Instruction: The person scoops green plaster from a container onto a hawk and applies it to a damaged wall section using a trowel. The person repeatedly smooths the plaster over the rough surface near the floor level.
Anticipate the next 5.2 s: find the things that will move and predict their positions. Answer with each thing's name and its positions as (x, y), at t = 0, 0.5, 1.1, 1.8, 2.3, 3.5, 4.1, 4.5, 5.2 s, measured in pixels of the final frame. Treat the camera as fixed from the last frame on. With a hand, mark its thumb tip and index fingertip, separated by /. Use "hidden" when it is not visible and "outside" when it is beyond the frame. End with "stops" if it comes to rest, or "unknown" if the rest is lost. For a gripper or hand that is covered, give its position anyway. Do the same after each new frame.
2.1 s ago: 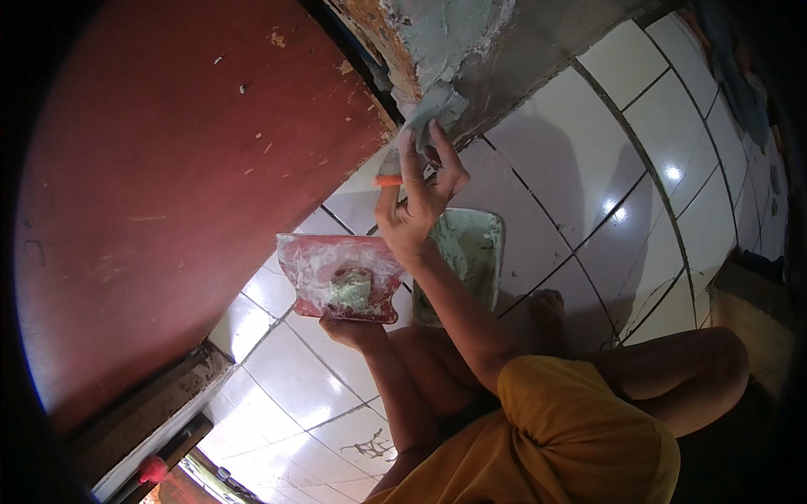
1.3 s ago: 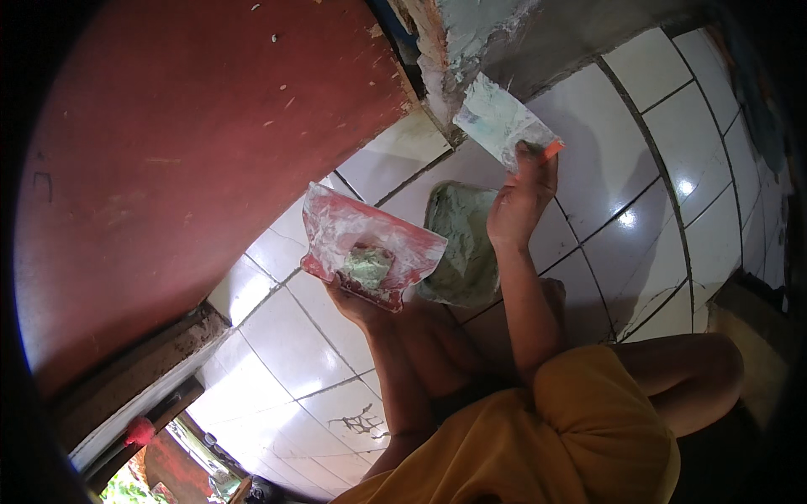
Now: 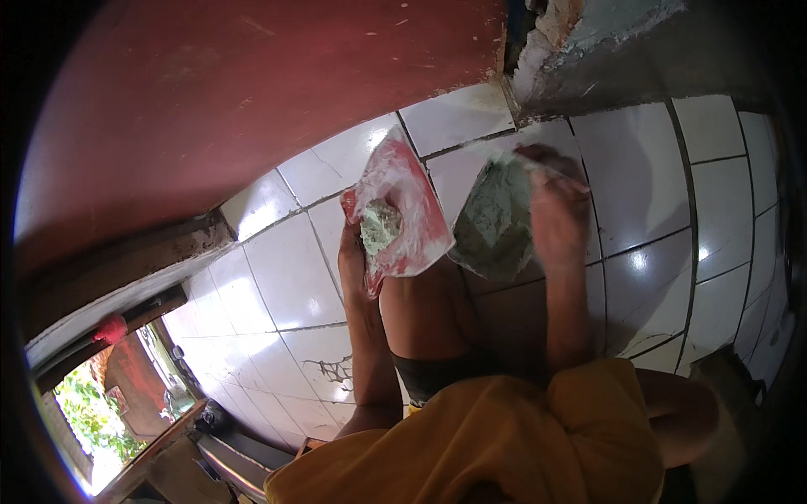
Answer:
red plaster-smeared hawk board: (395, 214) (384, 244) (383, 241) (355, 236) (382, 282) (368, 276) (387, 229) stops
metal scraper with orange grip: (536, 168) (433, 211) (401, 194) (403, 193) (465, 187) (440, 221) (614, 119) (605, 107) (535, 71)
left hand: (355, 221)/(370, 203) (344, 245)/(357, 230) (351, 245)/(364, 231) (330, 249)/(352, 221) (351, 244)/(367, 226) (332, 265)/(345, 246) (354, 253)/(351, 235) (350, 249)/(358, 231) (351, 248)/(358, 232)
right hand: (540, 182)/(537, 171) (453, 230)/(448, 230) (419, 221)/(413, 211) (421, 220)/(410, 205) (478, 170)/(462, 138) (465, 207)/(436, 179) (613, 150)/(629, 142) (606, 141)/(615, 131) (491, 88)/(551, 59)

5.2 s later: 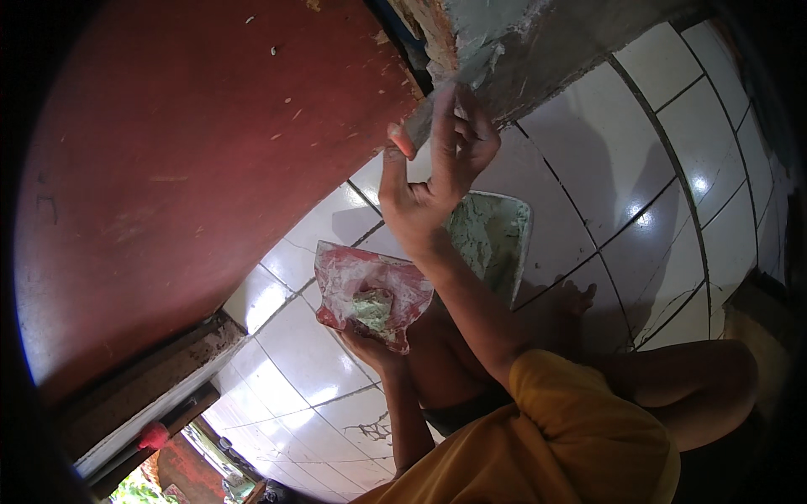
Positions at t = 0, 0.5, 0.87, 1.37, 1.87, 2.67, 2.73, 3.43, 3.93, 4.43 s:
metal scraper with orange grip: (441, 103) (422, 107) (384, 136) (535, 114) (462, 94) (428, 99) (427, 100) (402, 210) (499, 108) (470, 19)
right hand: (407, 138)/(449, 86) (379, 146)/(423, 96) (397, 177)/(409, 136) (526, 162)/(532, 140) (433, 133)/(460, 93) (390, 148)/(403, 109) (390, 150)/(403, 111) (448, 231)/(456, 208) (541, 120)/(522, 99) (551, 17)/outside

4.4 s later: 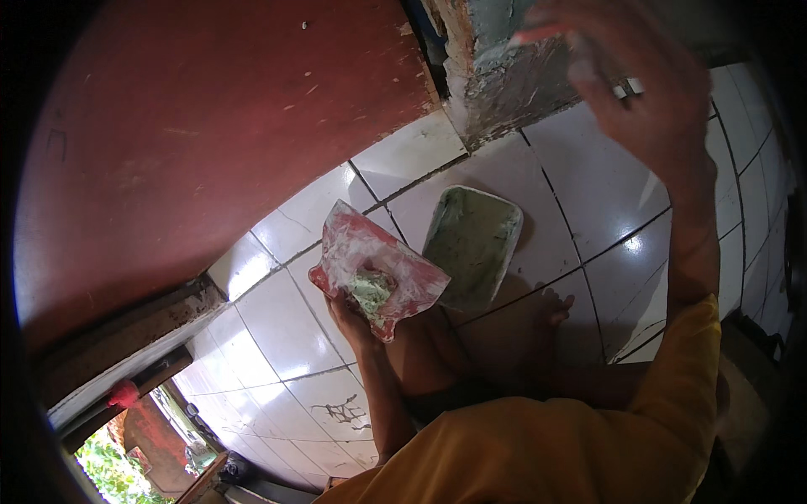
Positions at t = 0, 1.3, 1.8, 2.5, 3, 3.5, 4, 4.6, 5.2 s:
red plaster-smeared hawk board: (376, 272) (380, 268) (389, 268) (361, 280) (383, 287) (384, 273) (394, 282) (355, 290) (383, 291)
metal scraper with orange grip: (517, 28) outside (490, 159) (405, 284) (363, 259) (456, 154) (375, 220) (426, 214) (320, 257)
left hand: (337, 290)/(337, 270) (338, 287)/(341, 266) (349, 283)/(343, 262) (331, 296)/(340, 273) (345, 292)/(356, 279) (340, 287)/(335, 266) (356, 283)/(367, 261) (315, 310)/(320, 287) (344, 312)/(349, 290)

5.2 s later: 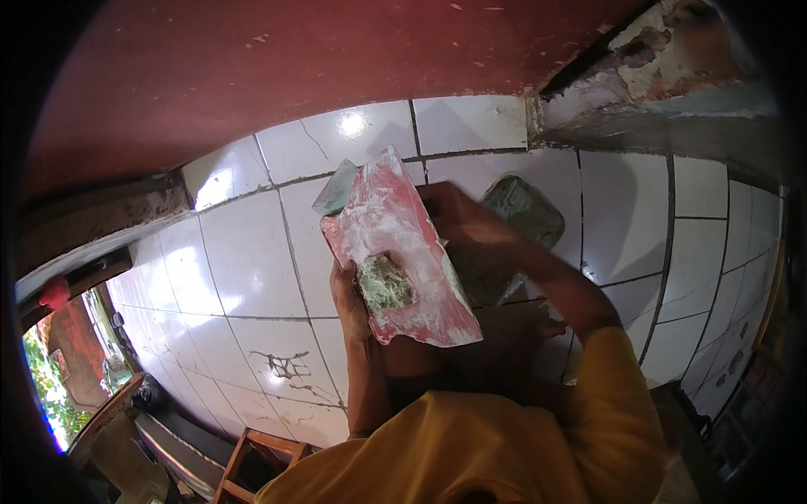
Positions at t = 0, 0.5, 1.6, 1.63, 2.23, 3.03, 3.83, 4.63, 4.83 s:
red plaster-smeared hawk board: (397, 252) (401, 248) (427, 256) (428, 257) (446, 275) (457, 287) (409, 262) stops
metal scraper with orange grip: (340, 189) (345, 183) (389, 179) (390, 178) (408, 172) (546, 184) (716, 115) (750, 112) hidden
left hand: (348, 262)/(354, 238) (351, 257)/(359, 235) (378, 250)/(386, 233) (379, 250)/(388, 233) (384, 266)/(395, 244) (412, 274)/(418, 262) (364, 257)/(390, 244) stops
right hand: (414, 215)/(403, 203) (499, 121)/(497, 101) (476, 242)/(443, 215) (476, 245)/(443, 215) (566, 226)/(562, 198) (568, 210)/(560, 200) (731, 151)/(736, 134) unknown

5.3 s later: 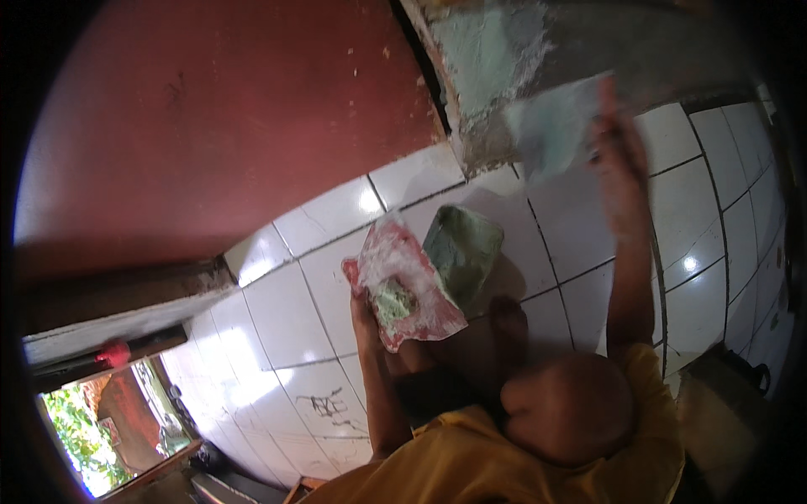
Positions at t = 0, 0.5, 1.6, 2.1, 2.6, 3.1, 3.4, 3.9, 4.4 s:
red plaster-smeared hawk board: (401, 283) (433, 281) (416, 295) (406, 285) (392, 273) (374, 275) stops
metal scraper with orange grip: (560, 125) (471, 232) (487, 235) (473, 268) (515, 214) (521, 136) (492, 122) (468, 100) (444, 85)
left hand: (359, 282)/(378, 267) (382, 279)/(385, 263) (401, 254)/(417, 243) (385, 250)/(403, 246) (354, 268)/(361, 250) (344, 286)/(347, 270) stops
right hand: (596, 127)/(591, 105) (483, 213)/(475, 205) (486, 216)/(472, 195) (476, 249)/(462, 231) (551, 204)/(546, 178) (503, 170)/(539, 178) (464, 157)/(484, 165) (415, 131)/(435, 139) (377, 112)/(407, 117)

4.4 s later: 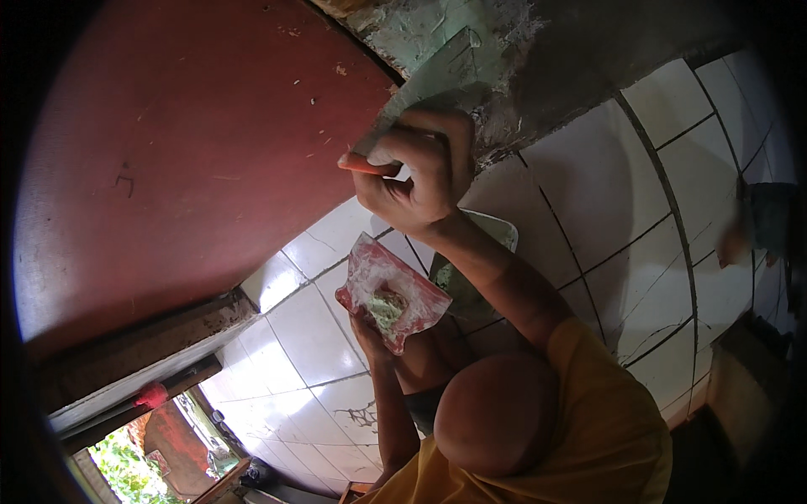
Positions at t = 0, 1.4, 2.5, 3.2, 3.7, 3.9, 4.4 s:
metal scraper with orange grip: (414, 98) (429, 78) (647, 116) (357, 62) (562, 186) (646, 89) (345, 90)
right hand: (340, 150)/(375, 152) (388, 106)/(407, 123) (601, 158)/(623, 193) (305, 131)/(326, 126) (538, 252)/(570, 233) (605, 120)/(659, 134) (319, 179)/(327, 163)

